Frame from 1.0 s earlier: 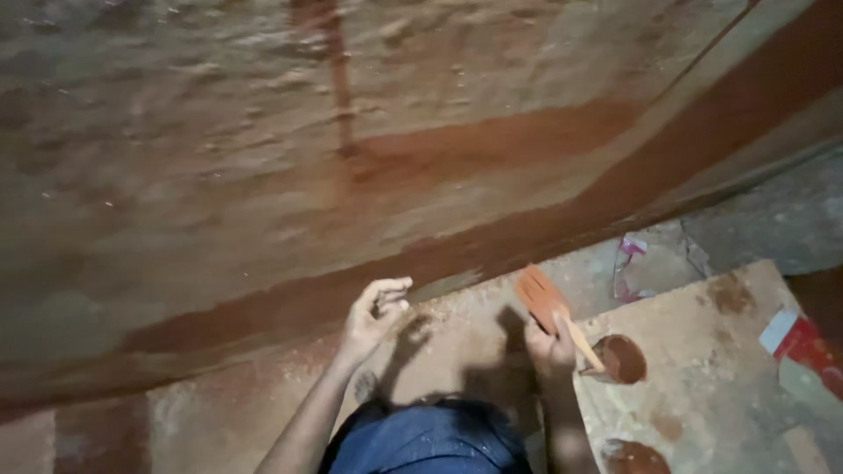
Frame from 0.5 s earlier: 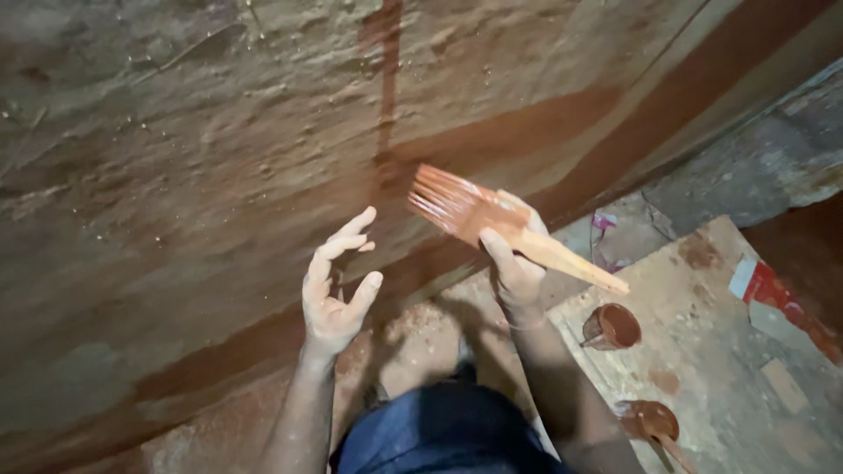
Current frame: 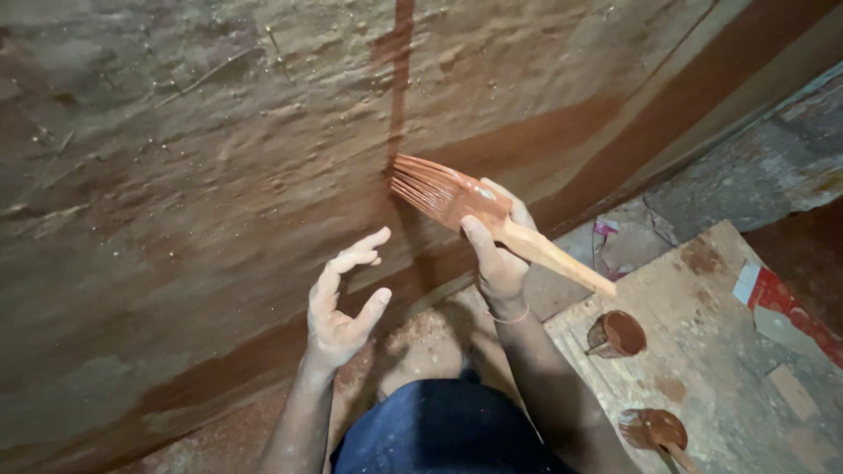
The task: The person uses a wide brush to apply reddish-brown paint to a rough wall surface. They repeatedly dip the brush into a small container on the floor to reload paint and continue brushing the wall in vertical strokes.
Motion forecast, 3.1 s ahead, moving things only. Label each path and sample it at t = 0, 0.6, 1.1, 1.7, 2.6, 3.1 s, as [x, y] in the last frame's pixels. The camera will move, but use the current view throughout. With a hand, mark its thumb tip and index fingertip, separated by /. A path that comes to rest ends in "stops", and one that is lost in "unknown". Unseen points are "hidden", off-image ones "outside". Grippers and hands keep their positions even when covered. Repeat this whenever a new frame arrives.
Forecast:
wide wooden-handled paintbrush: [495, 224] [500, 230] [490, 248] [502, 246] [528, 243] [501, 242]
left hand: [387, 291]/[373, 259] [384, 284]/[372, 253] [385, 285]/[375, 252] [387, 284]/[378, 258] [396, 298]/[391, 270] [426, 294]/[420, 268]
right hand: [468, 223]/[490, 189] [473, 227]/[497, 192] [463, 225]/[493, 198] [470, 222]/[503, 193] [497, 219]/[532, 195] [472, 227]/[499, 194]

